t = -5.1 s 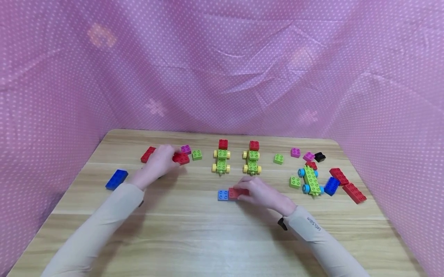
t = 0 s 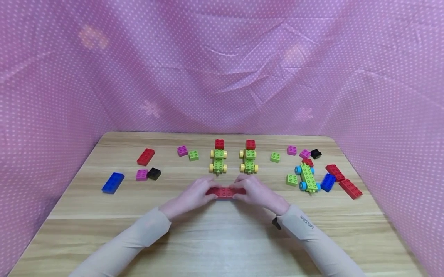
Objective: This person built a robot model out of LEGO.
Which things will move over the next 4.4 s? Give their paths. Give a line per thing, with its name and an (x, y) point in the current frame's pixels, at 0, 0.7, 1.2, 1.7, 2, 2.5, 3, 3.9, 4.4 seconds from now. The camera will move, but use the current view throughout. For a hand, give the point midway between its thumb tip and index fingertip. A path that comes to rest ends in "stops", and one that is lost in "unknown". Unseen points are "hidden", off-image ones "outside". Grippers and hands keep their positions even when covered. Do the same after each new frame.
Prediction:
red rectangular brick: (216, 192) (215, 191) (215, 192) (215, 192) (216, 192) (216, 193) (216, 193) (223, 193) (235, 170)
joined red and light blue bricks: (230, 193) (229, 193) (229, 193) (229, 194) (230, 194) (230, 194) (230, 194) (238, 194) (249, 172)
left hand: (217, 192) (216, 192) (215, 192) (216, 193) (218, 192) (213, 161) (211, 143) stops
right hand: (227, 193) (227, 193) (228, 194) (229, 194) (231, 194) (231, 194) (231, 193) (237, 193) (248, 172)

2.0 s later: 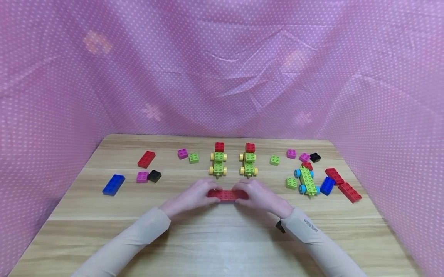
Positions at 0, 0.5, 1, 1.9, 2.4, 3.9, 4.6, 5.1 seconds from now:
red rectangular brick: (216, 195) (217, 196) (217, 196) (223, 196) (235, 173) (227, 149) (224, 146) (223, 145)
joined red and light blue bricks: (230, 196) (231, 197) (231, 197) (238, 197) (250, 175) (241, 151) (238, 149) (237, 147)
left hand: (218, 195) (214, 164) (212, 146) (215, 146) stops
right hand: (231, 196) (231, 196) (231, 196) (237, 196) (248, 175) (239, 150) (235, 148) (234, 146)

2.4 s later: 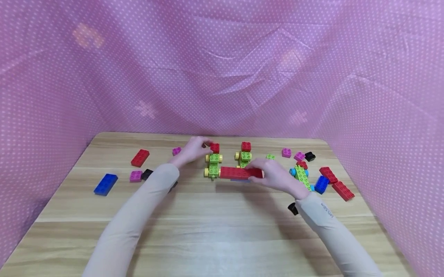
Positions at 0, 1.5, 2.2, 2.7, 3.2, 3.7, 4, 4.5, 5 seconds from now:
red rectangular brick: (231, 172) (223, 148) (220, 145) (219, 144) (221, 145) (221, 144) (221, 143) (221, 142) (222, 146)
joined red and light blue bricks: (246, 174) (237, 150) (234, 148) (233, 146) (234, 147) (236, 146) (236, 144) (236, 143) (236, 148)
right hand: (244, 174) (235, 149) (231, 147) (230, 145) (233, 145) (242, 144) (243, 143) (244, 142) (244, 147)

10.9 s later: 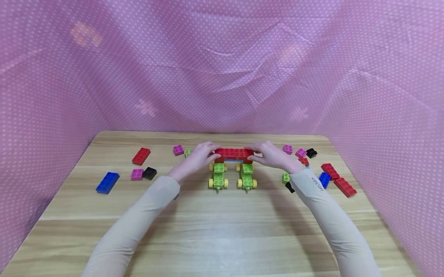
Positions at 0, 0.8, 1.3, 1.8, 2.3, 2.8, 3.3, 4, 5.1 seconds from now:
black square brick: (149, 173) (149, 173) (149, 173) (149, 173) (149, 173) (149, 173) (149, 173) (152, 171) (160, 168)
left hand: (219, 151) (218, 151) (216, 151) (216, 151) (216, 152) (207, 152) (172, 162) (154, 171) (158, 168)

